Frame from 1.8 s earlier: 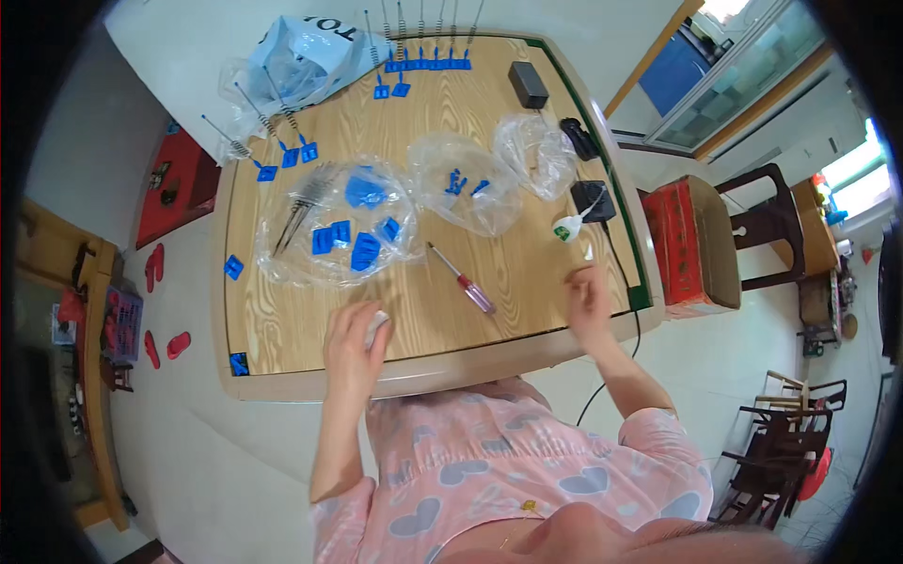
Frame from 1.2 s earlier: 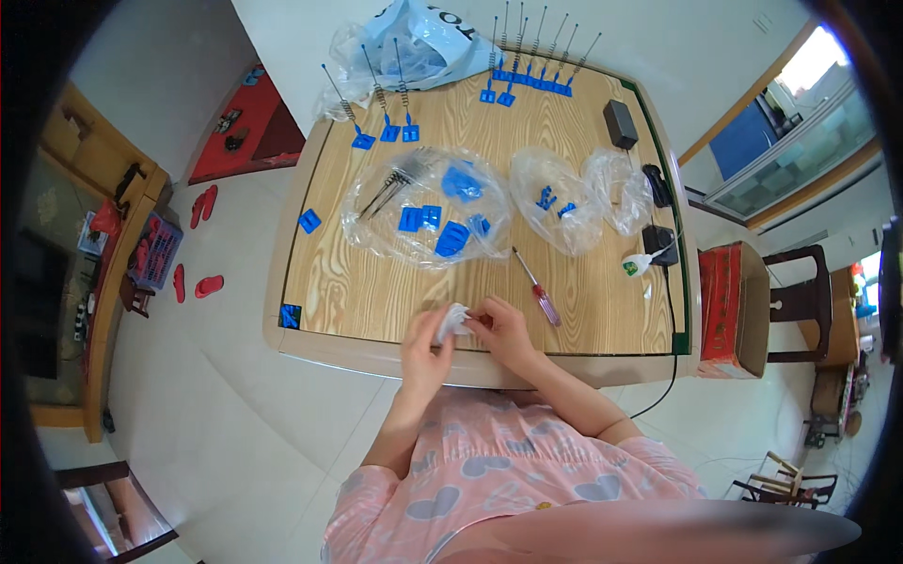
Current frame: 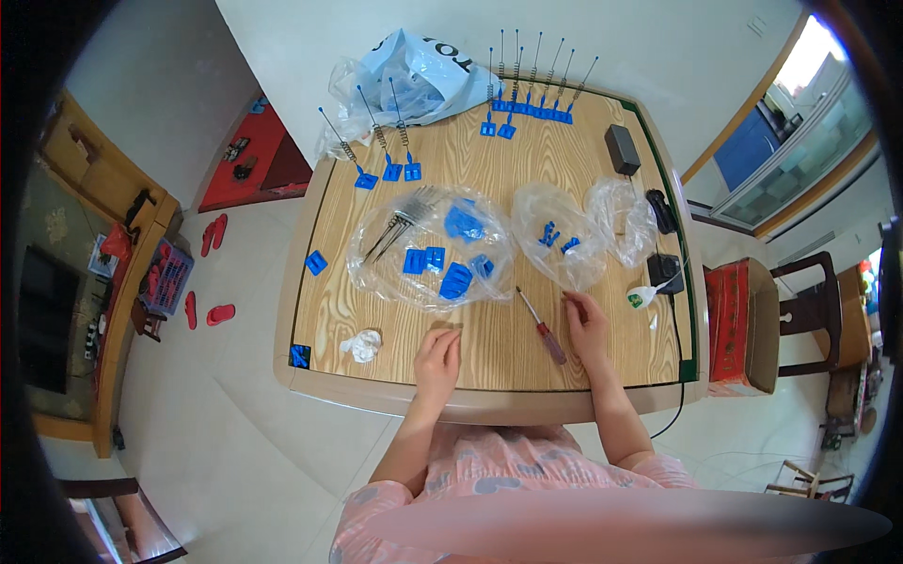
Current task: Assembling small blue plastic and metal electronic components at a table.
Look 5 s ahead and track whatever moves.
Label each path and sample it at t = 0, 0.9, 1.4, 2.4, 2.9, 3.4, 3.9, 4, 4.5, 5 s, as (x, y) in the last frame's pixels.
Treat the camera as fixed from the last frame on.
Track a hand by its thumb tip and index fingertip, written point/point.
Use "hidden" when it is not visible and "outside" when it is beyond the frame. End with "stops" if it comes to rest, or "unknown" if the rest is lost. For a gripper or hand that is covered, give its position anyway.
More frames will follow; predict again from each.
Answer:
pink-handled screwdriver: (542, 327) (542, 327) (542, 327) (542, 327) (542, 327) (542, 327) (563, 309) (576, 316) stops
left hand: (456, 340)/(456, 336) (442, 337)/(446, 338) (442, 337)/(434, 324) (449, 297)/(451, 288) (457, 215)/(465, 192) (467, 262)/(470, 244) (474, 311)/(476, 294) (476, 311)/(478, 291) (466, 303)/(463, 287) (454, 238)/(446, 222)
right hand: (571, 303)/(568, 294) (571, 302)/(568, 295) (570, 302)/(567, 295) (532, 301)/(526, 286) (488, 253)/(479, 227) (528, 281)/(523, 261) (553, 318)/(551, 300) (519, 314)/(509, 293) (510, 282)/(498, 266) (522, 316)/(514, 309)

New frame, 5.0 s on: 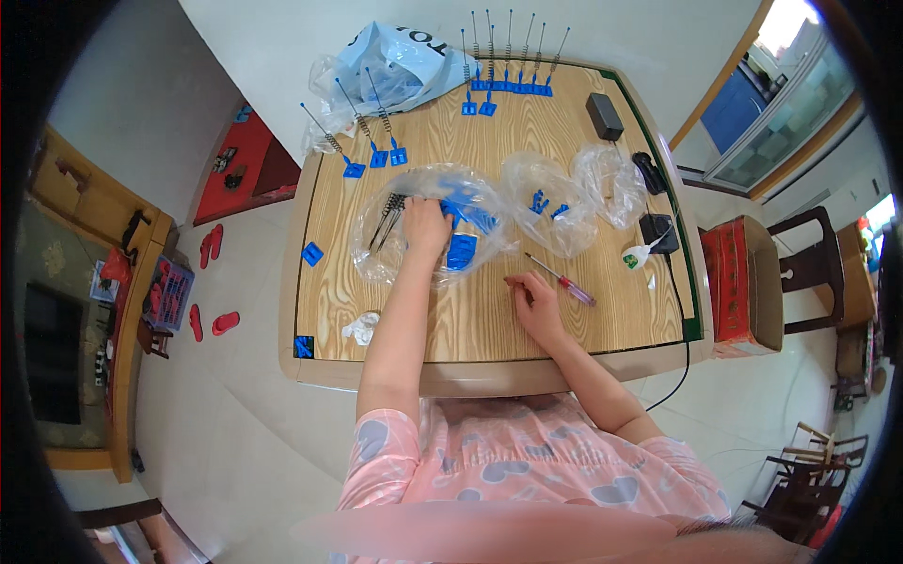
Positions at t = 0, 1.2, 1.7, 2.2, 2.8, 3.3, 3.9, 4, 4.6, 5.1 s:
blue plate with round hole: hidden (505, 302) (507, 301) (513, 299) (586, 289) (590, 291) (576, 287) (575, 287) (541, 302) (541, 302)
blue slotted plastic block: hidden hidden (438, 240) (465, 326) (527, 276) (553, 346) (429, 326) (407, 327) (374, 327) (406, 314)
left hand: (448, 216)/(439, 202) (454, 261)/(452, 250) (447, 255)/(439, 239) (469, 334)/(457, 320) (527, 280)/(513, 248) (550, 352)/(551, 314) (424, 331)/(420, 323) (401, 330)/(405, 320) (358, 330)/(381, 310) (390, 317)/(420, 300)
right hand: (520, 286)/(512, 279) (516, 308)/(526, 287) (516, 311)/(524, 291) (518, 310)/(527, 294) (591, 294)/(595, 289) (593, 296)/(598, 291) (580, 292)/(584, 287) (579, 294)/(584, 287) (511, 334)/(509, 307) (450, 343)/(439, 318)

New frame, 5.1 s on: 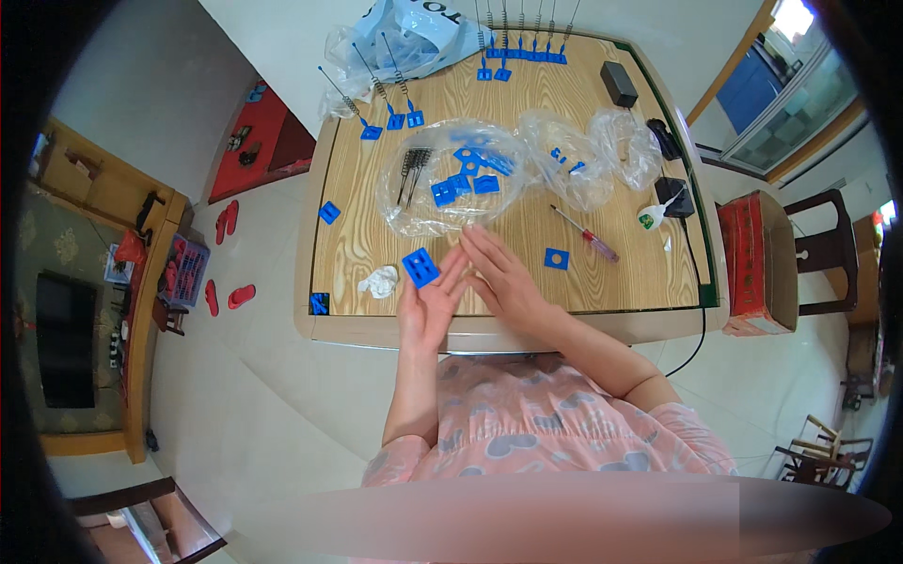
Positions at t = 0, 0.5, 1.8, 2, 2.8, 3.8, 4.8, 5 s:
blue slotted plastic block: (420, 266) (427, 252) (395, 263) (428, 255) (466, 252) stops
white glue bottle with green label: (652, 216) (652, 216) (652, 216) (652, 216) (652, 213) (624, 249) (644, 249) (643, 250)
left hand: (405, 269)/(434, 252) (412, 255)/(439, 233) (373, 277)/(391, 259) (403, 265)/(419, 253) (449, 257)/(463, 245) (459, 256)/(471, 245) (538, 262)/(534, 239) (550, 268)/(547, 246)
right hand: (464, 294)/(454, 268) (457, 312)/(452, 273) (540, 341)/(530, 302) (597, 332)/(596, 296) (649, 224)/(660, 215) (615, 254)/(624, 244) (633, 253)/(642, 244) (632, 254)/(643, 245)

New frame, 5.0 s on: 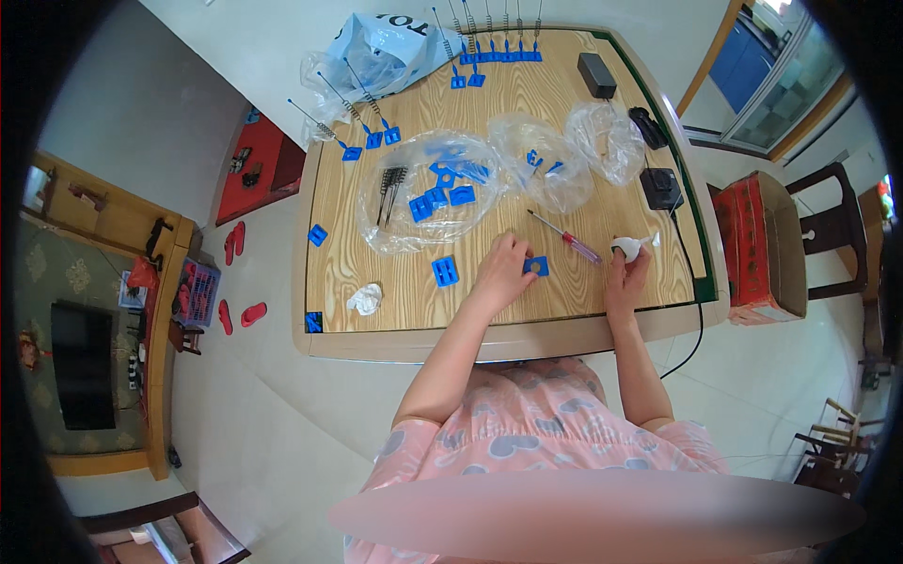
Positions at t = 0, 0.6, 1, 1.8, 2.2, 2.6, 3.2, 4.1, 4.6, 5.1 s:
blue plate with round hole: (536, 265) (498, 282) (484, 274) (428, 277) (425, 259) (431, 250) (443, 245) (448, 252) stops
white glue bottle with green label: (626, 248) (531, 268) (515, 262) (513, 276) (553, 274) (565, 265) (595, 252) (588, 224) (577, 223) (579, 222)
left hand: (533, 273)/(528, 252) (495, 286)/(497, 269) (477, 276)/(475, 251) (401, 286)/(442, 265) (405, 265)/(434, 248) (416, 257)/(437, 239) (427, 256)/(452, 235) (436, 264)/(459, 238) stops
right hand: (618, 253)/(629, 242) (519, 280)/(529, 259) (497, 274)/(512, 255) (504, 285)/(510, 267) (557, 285)/(559, 265) (570, 275)/(568, 259) (595, 260)/(597, 245) (594, 228)/(587, 220) (579, 226)/(570, 216) (580, 225)/(573, 216)

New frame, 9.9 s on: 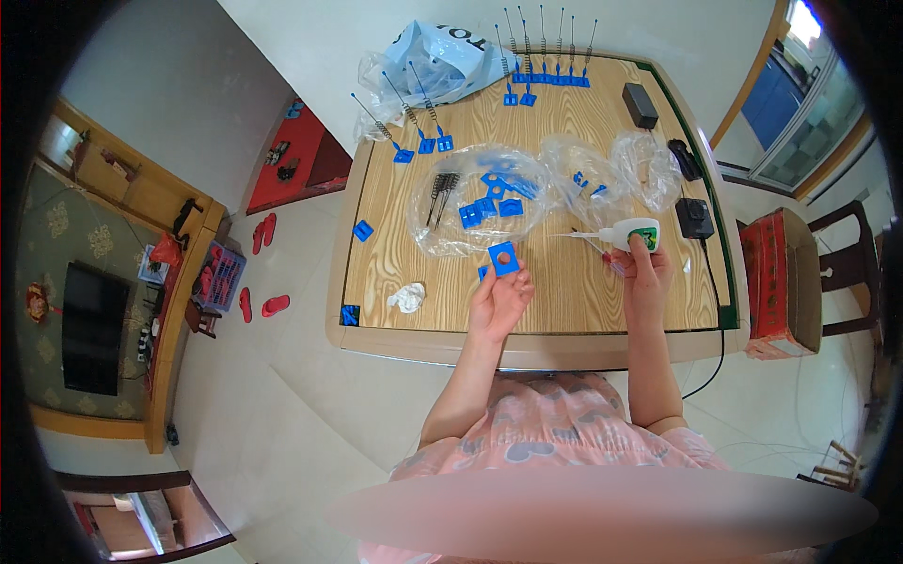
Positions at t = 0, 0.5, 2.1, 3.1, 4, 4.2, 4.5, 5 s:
blue plate with round hole: (504, 258) (503, 256) (498, 256) (517, 275) (542, 296) (540, 297) (556, 308) (558, 309)
white glue bottle with green label: (636, 234) (640, 236) hidden (661, 244) stops
left hand: (488, 267)/(509, 251) (486, 266)/(506, 253) (484, 265)/(501, 245) (502, 282)/(524, 263) (522, 298)/(553, 285) (521, 301)/(549, 294) (536, 312)/(564, 310) (538, 311)/(564, 310)

